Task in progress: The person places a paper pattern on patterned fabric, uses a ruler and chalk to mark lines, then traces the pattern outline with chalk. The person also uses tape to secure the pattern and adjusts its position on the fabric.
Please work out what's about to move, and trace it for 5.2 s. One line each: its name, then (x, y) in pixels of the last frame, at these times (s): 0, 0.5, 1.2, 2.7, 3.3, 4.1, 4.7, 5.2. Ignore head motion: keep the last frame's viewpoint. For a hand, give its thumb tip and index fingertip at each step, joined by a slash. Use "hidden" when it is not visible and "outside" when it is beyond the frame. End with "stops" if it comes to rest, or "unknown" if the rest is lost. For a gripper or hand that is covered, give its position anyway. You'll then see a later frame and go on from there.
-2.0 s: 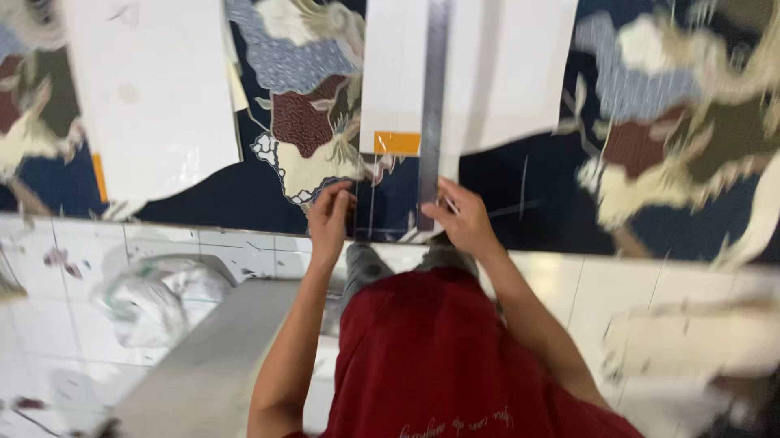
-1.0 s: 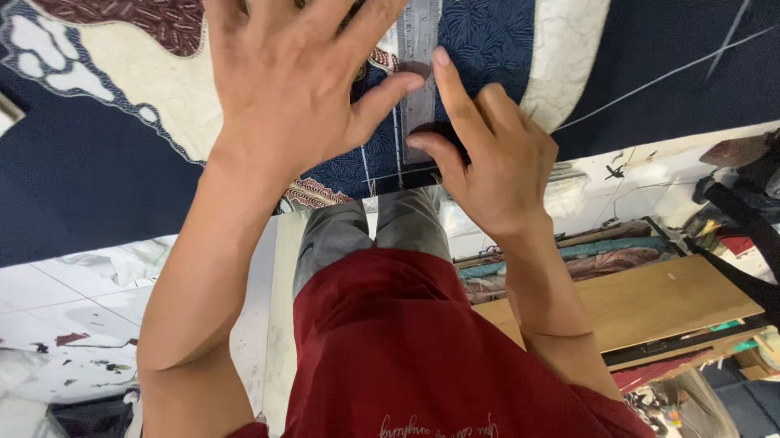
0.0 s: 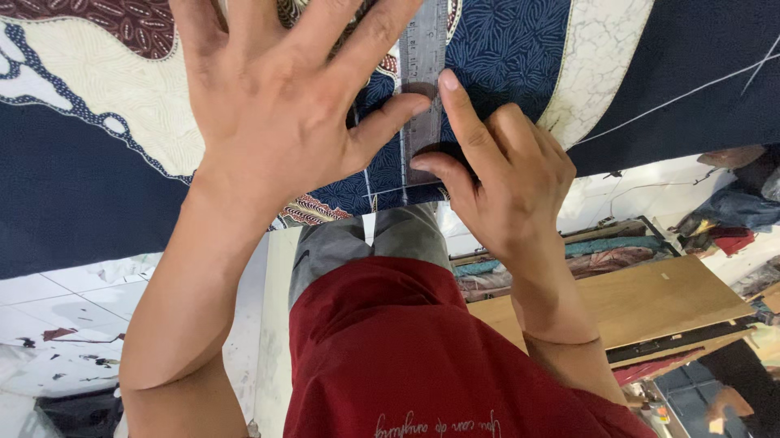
long steel ruler: (423, 61) (423, 56) (408, 65) (401, 89) (379, 141) (524, 144) (757, 322) (736, 213)
white tailor's chalk: hidden (489, 179) (414, 178) (404, 191) hidden hidden hidden hidden
left hand: (377, 105)/(382, 5) (377, 100)/(388, 3) (376, 102)/(385, 8) (388, 115)/(404, 13) (395, 243)/(390, 214) (161, 392)/(153, 380) (303, 371)/(303, 355) (305, 334)/(315, 263)
right hand: (416, 163)/(449, 82) (429, 157)/(461, 86) (438, 206)/(423, 186) (415, 225)/(399, 196) (448, 205)/(474, 189) (470, 208)/(508, 202) (616, 303)/(650, 311) (647, 362)/(656, 367)

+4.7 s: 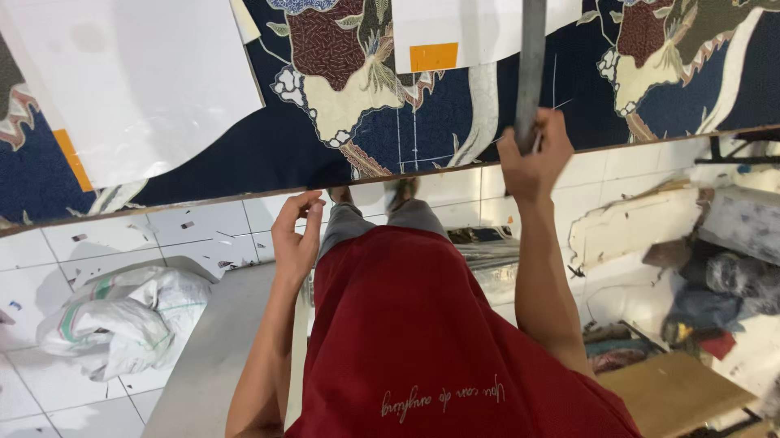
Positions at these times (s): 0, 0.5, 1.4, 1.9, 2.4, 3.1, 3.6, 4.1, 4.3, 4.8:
long steel ruler: (531, 55) (543, 51) (671, 28) (734, 2) outside (384, 27) outside outside stops
white paper shirt pattern with orange tape: (475, 27) (475, 27) (475, 27) (475, 27) (475, 27) (475, 27) (475, 27) outside outside outside
left hand: (317, 205)/(319, 195) (341, 71)/(348, 61) (555, 72)/(555, 58) (604, 54)/(603, 46) (774, 120)/(767, 105) (367, 50)/(354, 38) unknown
right hand: (509, 130)/(524, 124) (573, 238)/(578, 236) (708, 204)/(723, 190) (734, 194)/(747, 186) outside (695, 125)/(695, 115) (660, 119)/(660, 111) (655, 91)/(650, 84) (654, 94)/(649, 87) (686, 81)/(649, 104)

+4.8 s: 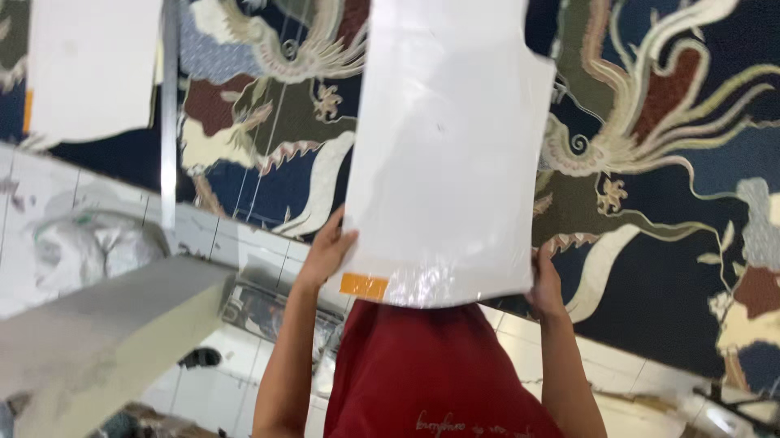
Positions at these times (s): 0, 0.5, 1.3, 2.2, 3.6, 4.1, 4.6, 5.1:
white paper shirt pattern with orange tape: (448, 131) (377, 156) (273, 166) (277, 158) (292, 175) (303, 191) stops
white tailor's chalk: hidden hidden hidden hidden (401, 228) (416, 234) (414, 232) (410, 228)
left hand: (355, 230)/(348, 201) (300, 262)/(298, 238) (228, 192)/(225, 175) (232, 199)/(225, 176) (244, 206)/(252, 188) (248, 205)/(259, 189) stops
right hand: (540, 241)/(512, 250) (453, 273)/(452, 258) (372, 204)/(380, 210) (371, 209)/(380, 219) (382, 213)/(391, 220) (397, 220)/(408, 226) (395, 218)/(409, 225) (392, 212)/(406, 220)

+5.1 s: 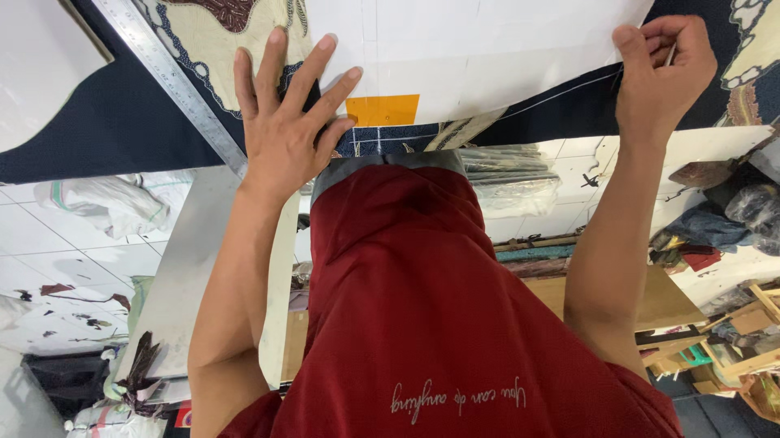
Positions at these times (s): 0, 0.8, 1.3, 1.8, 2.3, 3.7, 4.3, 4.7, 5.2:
long steel ruler: (168, 73) (168, 73) (168, 73) (168, 73) (168, 73) (378, 81) stops
white paper shirt pattern with orange tape: (463, 49) (464, 33) (465, 34) (462, 40) (464, 54) (468, 64) stops
white tailor's chalk: (672, 55) (663, 50) (665, 52) (669, 54) hidden (408, 165) (410, 156) stops
left hand: (347, 120)/(355, 79) (347, 116)/(353, 74) (347, 118)/(352, 78) (341, 112)/(350, 72) (302, 116)/(284, 81) (361, 47)/(343, 33) (355, 61)/(330, 48) (350, 61)/(330, 45) (352, 63)/(320, 52)
right hand: (620, 30)/(643, 36) (623, 35)/(633, 38) (620, 34)/(634, 39) (629, 36)/(642, 39) (660, 28)/(661, 32) (368, 150)/(388, 94) (378, 137)/(379, 82) (379, 138)/(382, 82) (380, 137)/(385, 82)

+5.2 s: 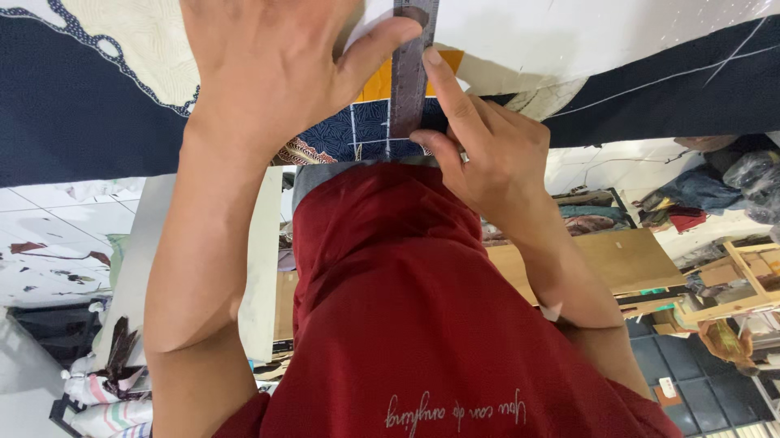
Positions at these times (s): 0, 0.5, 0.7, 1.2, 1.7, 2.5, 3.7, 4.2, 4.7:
long steel ruler: (411, 61) (404, 63) (403, 65) (405, 67) (404, 67) (398, 56) outside outside outside
white paper shirt pattern with orange tape: (555, 34) (555, 34) (555, 34) (555, 34) (555, 34) (555, 34) (500, 15) (532, 7) outside
white tailor's chalk: (462, 156) (466, 155) (465, 157) (461, 155) hidden hidden (768, 68) hidden hidden
left hand: (390, 32)/(342, 13) (383, 35)/(329, 31) (382, 35)/(330, 28) (386, 33)/(340, 10) (384, 32)/(339, 11) (363, 36)/outside (148, 61)/(89, 37) (350, 98)/(317, 90) (349, 96)/(317, 87)
right hand: (412, 132)/(434, 61) (416, 136)/(434, 63) (415, 136)/(434, 62) (410, 137)/(432, 59) (406, 135)/(433, 63) (414, 139)/(436, 63) (726, 47)/(751, 34) (711, 25)/(734, 40) (707, 27)/(731, 39)

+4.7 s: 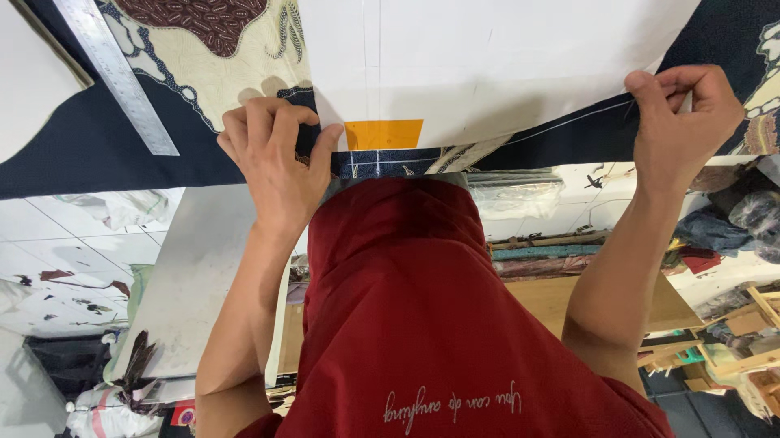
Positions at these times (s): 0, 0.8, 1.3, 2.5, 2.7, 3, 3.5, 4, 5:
white paper shirt pattern with orange tape: (481, 58) (479, 48) (474, 49) outside outside outside outside (510, 1) (501, 28)
left hand: (339, 129)/(313, 123) (346, 140)/(356, 113) (347, 147)/(356, 104) (356, 154)/(353, 90) (356, 152)/(353, 88) (358, 151)/(356, 87) (361, 155)/(360, 92) (363, 141)/(370, 77) (366, 140)/(375, 74)
right hand: (634, 79)/(654, 89) (632, 90)/(645, 93) (626, 93)/(639, 98) (605, 74)/(616, 90) (608, 69)/(619, 84) (611, 68)/(622, 83) (599, 74)/(623, 71) (409, 104)/(410, 61) (406, 100)/(407, 55)

